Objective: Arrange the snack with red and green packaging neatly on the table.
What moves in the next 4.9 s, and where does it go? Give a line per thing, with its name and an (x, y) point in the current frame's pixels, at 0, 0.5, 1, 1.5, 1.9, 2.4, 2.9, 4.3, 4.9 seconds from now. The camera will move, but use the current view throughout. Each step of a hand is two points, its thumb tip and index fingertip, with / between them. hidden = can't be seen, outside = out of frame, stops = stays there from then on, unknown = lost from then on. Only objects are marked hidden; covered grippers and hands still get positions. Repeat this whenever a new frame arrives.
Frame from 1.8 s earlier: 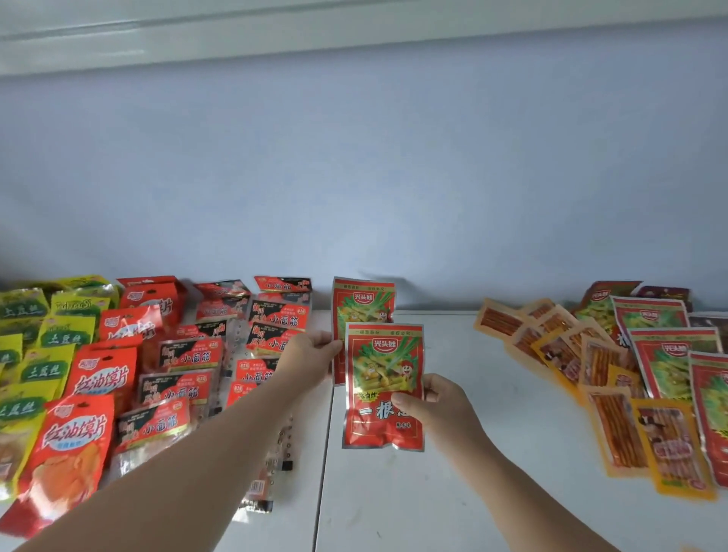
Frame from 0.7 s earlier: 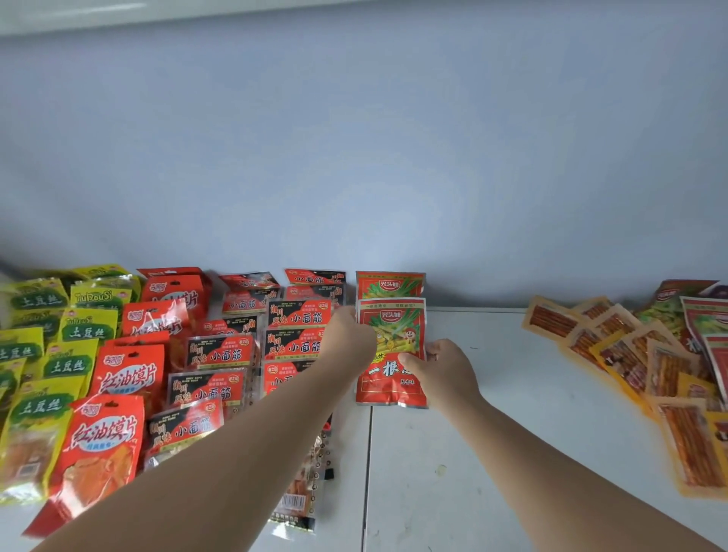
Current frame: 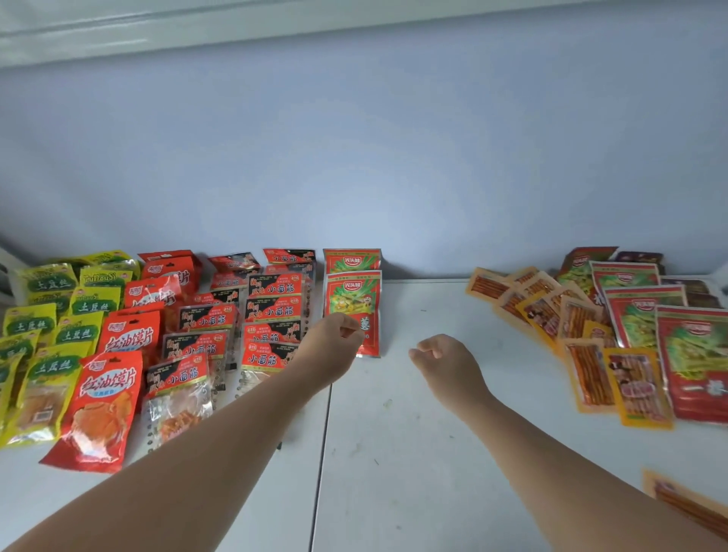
red and green snack bag: (637, 319) (637, 319) (637, 319) (637, 319) (637, 319) (638, 311) (651, 272) (322, 375) (328, 354)
red and green snack bag: (695, 362) (695, 362) (695, 362) (695, 362) (693, 364) (676, 371) (721, 347) (376, 442) (360, 429)
left hand: (360, 329)/(358, 322) (424, 393)/(423, 384) (562, 427)/(560, 441) (652, 360)/(652, 371) (646, 330)/(634, 343) (639, 329)/(634, 333) (652, 270)/(643, 268) (305, 393)/(312, 395) (305, 368)/(314, 374)
right hand: (414, 348)/(419, 347) (502, 453)/(504, 448) (697, 495)/(691, 484) outside outside (697, 377)/(716, 384) outside (375, 460)/(378, 452) (363, 441)/(361, 436)

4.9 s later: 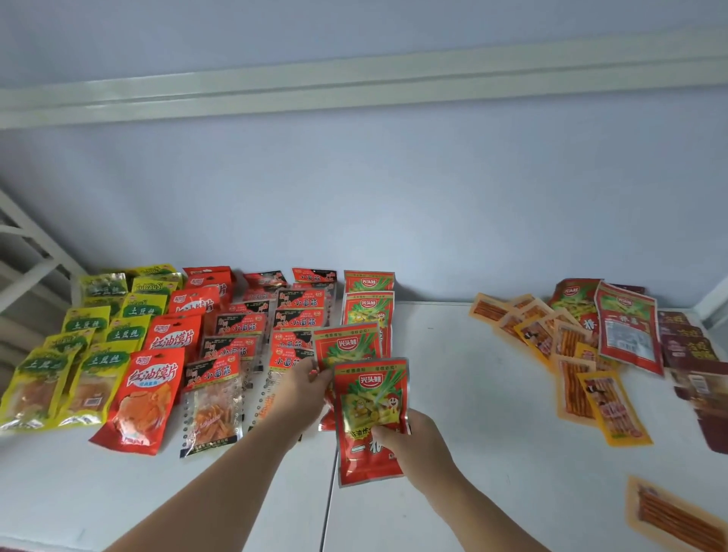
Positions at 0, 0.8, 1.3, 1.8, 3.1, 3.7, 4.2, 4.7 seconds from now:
red and green snack bag: (346, 357) (366, 342) (368, 334) stops
red and green snack bag: (372, 421) (360, 408) (354, 389) (359, 372) stops
red and green snack bag: (574, 299) (574, 299) (574, 299) (574, 299) (574, 299) (574, 299) (568, 301) (583, 282)
red and green snack bag: (628, 327) (628, 327) (628, 327) (628, 327) (628, 327) (628, 327) (624, 324) (607, 328)
left hand: (327, 366)/(334, 371) (331, 345)/(342, 360) (318, 352)/(322, 353) (348, 370)/(351, 377) (580, 470)/(587, 481) (572, 333)/(567, 334) (560, 304)/(545, 300) (572, 275)/(572, 275)
right hand: (375, 429)/(373, 426) (365, 417)/(368, 410) (364, 394)/(372, 399) (391, 407)/(401, 404) (647, 517)/(649, 519) (675, 359)/(667, 360) (639, 331)/(653, 330) (608, 339)/(633, 341)

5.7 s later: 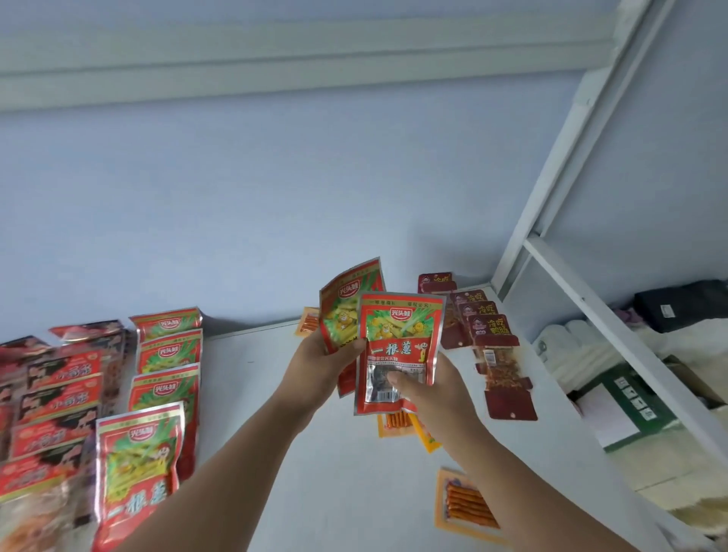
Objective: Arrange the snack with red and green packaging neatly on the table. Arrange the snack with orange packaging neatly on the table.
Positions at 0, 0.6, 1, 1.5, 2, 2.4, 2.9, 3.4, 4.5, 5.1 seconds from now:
red and green snack bag: (349, 316) (268, 418) (199, 484) (100, 526) (133, 468) (126, 464) (119, 463) stops
red and green snack bag: (398, 352) (348, 452) (290, 511) outside outside outside outside (118, 543) stops
left hand: (364, 334)/(366, 326) (279, 443)/(278, 435) (192, 507)/(190, 494) (98, 547)/(100, 534) (87, 520)/(100, 548) (63, 537)/(88, 527) outside/(62, 528) (140, 534)/(150, 519) outside (376, 410)/(361, 398)
right hand: (389, 365)/(401, 349) (351, 484)/(357, 456) (297, 540)/(298, 516) outside/(160, 548) outside outside/(160, 546) outside/(158, 550) outside/(258, 538) outside (440, 419)/(449, 406)

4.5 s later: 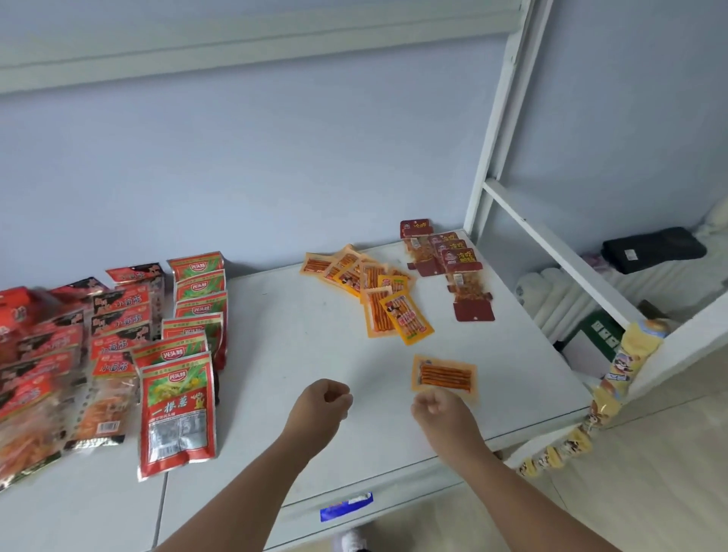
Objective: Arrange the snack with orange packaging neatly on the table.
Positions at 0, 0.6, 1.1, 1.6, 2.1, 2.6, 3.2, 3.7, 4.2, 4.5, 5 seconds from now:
orange snack stick packet: (378, 312) (378, 312) (380, 305) (280, 283) (265, 281) (260, 270) stops
orange snack packet with cartoon label: (406, 318) (406, 318) (405, 310) (341, 283) (301, 301) (271, 294) (259, 294) stops
orange snack stick packet: (445, 377) (445, 377) (445, 377) (445, 377) (445, 377) (445, 377) (445, 377) (445, 377) (445, 377) (440, 375) (423, 353)
left hand: (345, 397)/(348, 397) (365, 315)/(354, 312) (383, 303)/(363, 296) (275, 280)/(275, 283) (256, 277)/(262, 279) (246, 285)/(254, 274) (239, 316)/(254, 306) (296, 317)/(304, 310) (383, 301)/(375, 303) (403, 305)/(376, 292) (388, 294)/(389, 301)
right hand: (415, 404)/(413, 402) (414, 316)/(422, 309) (399, 307)/(409, 305) (342, 279)/(340, 283) (300, 296)/(305, 298) (269, 291)/(275, 291) (259, 286)/(273, 288) (344, 289)/(346, 288) (434, 329)/(439, 322) (445, 372)/(447, 348) (429, 353)/(438, 356)

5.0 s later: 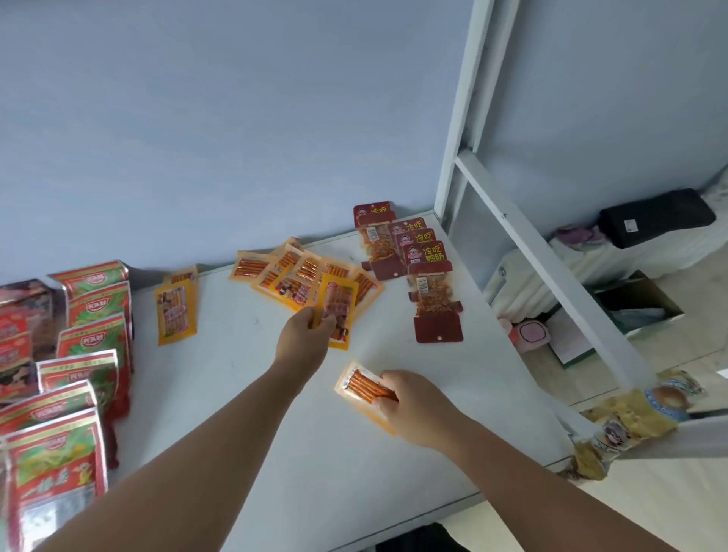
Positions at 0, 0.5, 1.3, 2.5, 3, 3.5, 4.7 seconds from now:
orange snack packet with cartoon label: (336, 311) (206, 330) (172, 330) stops
orange snack stick packet: (370, 394) (267, 370) (194, 366) (171, 354) stops
orange snack packet with cartoon label: (295, 290) (295, 290) (295, 290) (295, 290) (295, 283) (297, 287) (181, 392)
orange snack stick packet: (364, 288) (364, 288) (364, 288) (364, 288) (338, 283) (336, 280) (213, 380)
left hand: (329, 315)/(331, 323) (202, 336)/(200, 338) (154, 345)/(162, 351) (282, 316)/(275, 314) (296, 284)/(300, 303) (287, 291)/(288, 295) (176, 384)/(175, 387)
right hand: (376, 396)/(386, 400) (252, 377)/(255, 383) (185, 369)/(193, 371) (348, 306)/(367, 306) (333, 284)/(357, 286) (338, 279)/(337, 277) (214, 373)/(219, 386)

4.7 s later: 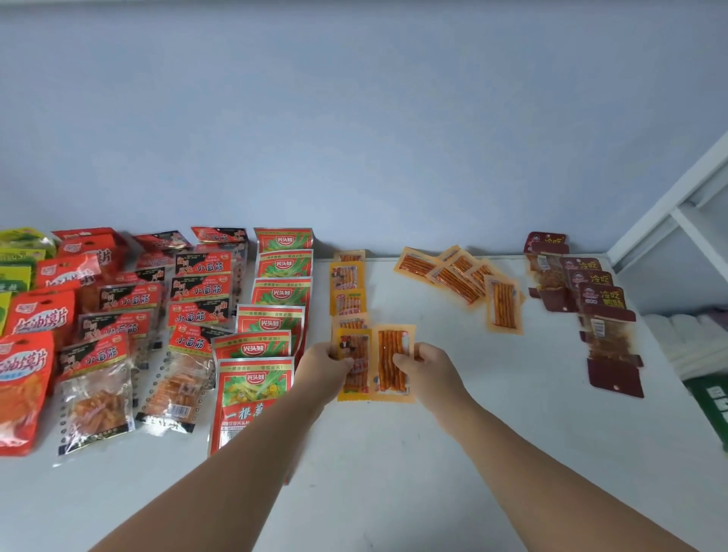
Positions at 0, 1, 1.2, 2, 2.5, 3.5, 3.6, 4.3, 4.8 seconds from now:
orange snack stick packet: (394, 362) (349, 405) (347, 405) (354, 417) stops
orange snack stick packet: (416, 265) (416, 265) (416, 265) (416, 265) (416, 265) (454, 256) (455, 256) (444, 245) (393, 256)
orange snack stick packet: (457, 285) (457, 285) (457, 285) (457, 285) (457, 285) (474, 282) (475, 281) (461, 275) (422, 293)
left hand: (352, 354)/(351, 357) (325, 369)/(336, 361) (325, 368)/(335, 361) (359, 324)/(356, 310) (409, 280)/(379, 276) (461, 268)/(449, 270) (465, 271)/(461, 273) (447, 266)/(440, 260) (392, 262)/(397, 267)
right hand: (397, 355)/(398, 369) (352, 398)/(360, 395) (346, 396)/(356, 384) (400, 362)/(408, 357) (454, 293)/(460, 278) (476, 288)/(483, 268) (477, 286)/(484, 269) (462, 281)/(473, 275) (422, 299)/(424, 304)

